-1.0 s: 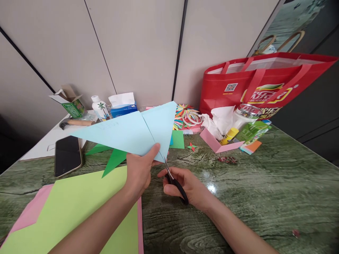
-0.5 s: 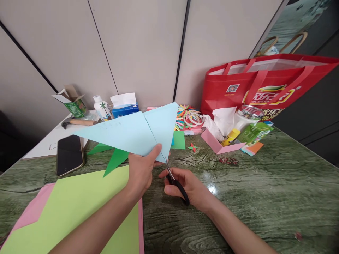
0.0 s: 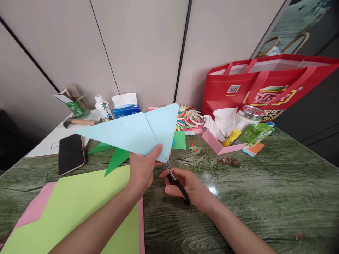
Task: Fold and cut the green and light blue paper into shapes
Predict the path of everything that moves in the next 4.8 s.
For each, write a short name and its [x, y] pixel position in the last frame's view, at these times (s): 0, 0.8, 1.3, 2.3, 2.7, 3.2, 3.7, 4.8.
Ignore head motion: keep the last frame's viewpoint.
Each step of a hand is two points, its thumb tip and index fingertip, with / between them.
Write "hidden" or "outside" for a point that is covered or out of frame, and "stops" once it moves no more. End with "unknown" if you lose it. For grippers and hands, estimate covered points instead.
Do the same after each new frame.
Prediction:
left hand: [165, 145]/[159, 141] [165, 144]/[160, 142] [166, 144]/[160, 141] [165, 144]/[160, 141] [166, 144]/[162, 143] [167, 145]/[161, 142] [167, 145]/[161, 141] [162, 144]/[152, 139]
right hand: [164, 190]/[163, 180] [165, 197]/[164, 180] [165, 196]/[163, 180] [163, 192]/[166, 182] [164, 194]/[164, 182] [162, 189]/[165, 181] [163, 187]/[166, 182] [164, 190]/[164, 181]

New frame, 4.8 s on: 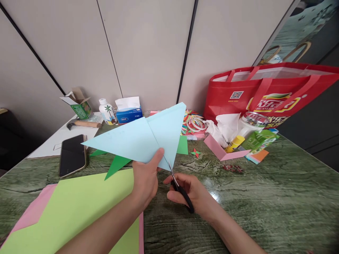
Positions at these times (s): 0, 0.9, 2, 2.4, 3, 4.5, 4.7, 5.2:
light blue paper triangle: [144, 139] [144, 141] [148, 140] [148, 141] [148, 142] [149, 145] stops
left hand: [165, 149]/[155, 143] [165, 150]/[156, 147] [168, 152]/[161, 150] [167, 150]/[160, 148] [166, 150]/[159, 147] stops

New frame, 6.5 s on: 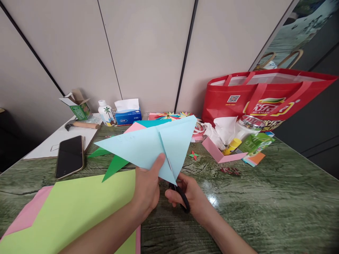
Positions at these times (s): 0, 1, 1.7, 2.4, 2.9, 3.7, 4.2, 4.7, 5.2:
light blue paper triangle: [152, 147] [156, 146] [156, 146] [148, 137] [163, 137] [159, 136] [165, 141] [165, 141] [160, 142]
black-handled scissors: [179, 189] [179, 190] [180, 190] [182, 190] [186, 182] [181, 186] [186, 185] [188, 182] [192, 182]
left hand: [165, 154]/[158, 148] [169, 155]/[162, 153] [168, 155]/[161, 153] [162, 145]/[158, 143] [170, 154]/[171, 158] [163, 143]/[167, 142] [170, 151]/[171, 153] [171, 151]/[169, 153] [171, 152]/[163, 140]
right hand: [164, 196]/[165, 183] [163, 196]/[165, 182] [163, 195]/[165, 184] [175, 207]/[174, 196] [180, 192]/[166, 167] [179, 197]/[169, 188] [178, 194]/[173, 187] [179, 197]/[176, 182] [179, 193]/[174, 181]

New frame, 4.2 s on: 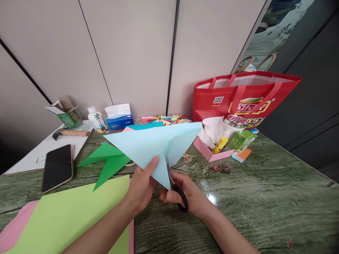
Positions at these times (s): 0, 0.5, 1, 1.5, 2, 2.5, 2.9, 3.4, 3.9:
light blue paper triangle: [154, 145] [154, 146] [149, 147] [144, 148] [144, 149] [144, 149] [144, 149] [151, 151] [151, 151]
black-handled scissors: [175, 188] [177, 185] [181, 183] [179, 181] [182, 184] stops
left hand: [159, 155]/[160, 156] [159, 155]/[158, 157] [159, 156]/[152, 145] [158, 157]/[144, 143] [159, 159]/[144, 143] [160, 160]/[147, 145] [160, 160]/[146, 145] [163, 161]/[149, 148] [162, 162]/[151, 152]
right hand: [166, 197]/[164, 191] [168, 200]/[166, 185] [167, 196]/[164, 184] [168, 196]/[164, 178] [166, 190]/[163, 176] [166, 197]/[163, 181] [162, 195]/[167, 185] [163, 195]/[164, 178] [164, 195]/[165, 182]

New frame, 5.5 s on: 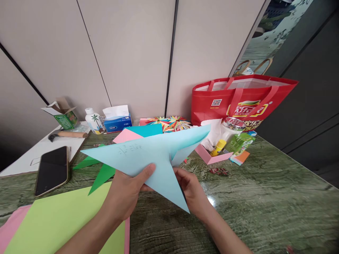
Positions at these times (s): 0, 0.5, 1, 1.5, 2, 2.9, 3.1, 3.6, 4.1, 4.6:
light blue paper triangle: [150, 159] [150, 160] [150, 160] [150, 160] [153, 163] [154, 165] [153, 165] [153, 165] [156, 169] [157, 170]
black-handled scissors: [177, 176] [177, 176] [177, 177] [178, 178] [180, 180] [182, 184] [182, 184] [181, 182] [183, 184] [184, 184]
left hand: [157, 164]/[146, 150] [158, 164]/[145, 148] [158, 165]/[145, 149] [158, 164]/[145, 148] [161, 167]/[148, 152] [162, 168]/[151, 153] [163, 168]/[151, 153] [161, 169]/[150, 154] [164, 171]/[154, 157] [165, 171]/[157, 158]
right hand: [161, 196]/[163, 178] [161, 194]/[162, 180] [161, 194]/[162, 181] [161, 193]/[163, 183] [161, 193]/[165, 176] [162, 193]/[167, 177] [163, 192]/[167, 178] [162, 190]/[166, 178] [163, 186]/[167, 174] [164, 185]/[168, 176]

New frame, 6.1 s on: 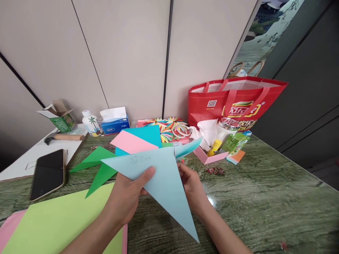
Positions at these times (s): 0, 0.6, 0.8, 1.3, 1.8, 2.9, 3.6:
light blue paper triangle: [158, 178] [157, 178] [157, 178] [157, 180] [144, 184] [138, 201] [141, 197]
black-handled scissors: [181, 179] [182, 185] [183, 185] [182, 185] [180, 171] [168, 182] [170, 179]
left hand: [158, 167]/[149, 160] [156, 166]/[147, 161] [157, 166]/[148, 161] [157, 167]/[146, 155] [147, 171]/[143, 161] [124, 168]/[131, 166] [129, 170]/[134, 167]
right hand: [162, 187]/[168, 173] [163, 185]/[168, 173] [163, 185]/[168, 173] [163, 184]/[170, 176] [172, 168]/[170, 168] [154, 192]/[160, 183] [156, 188]/[163, 181]

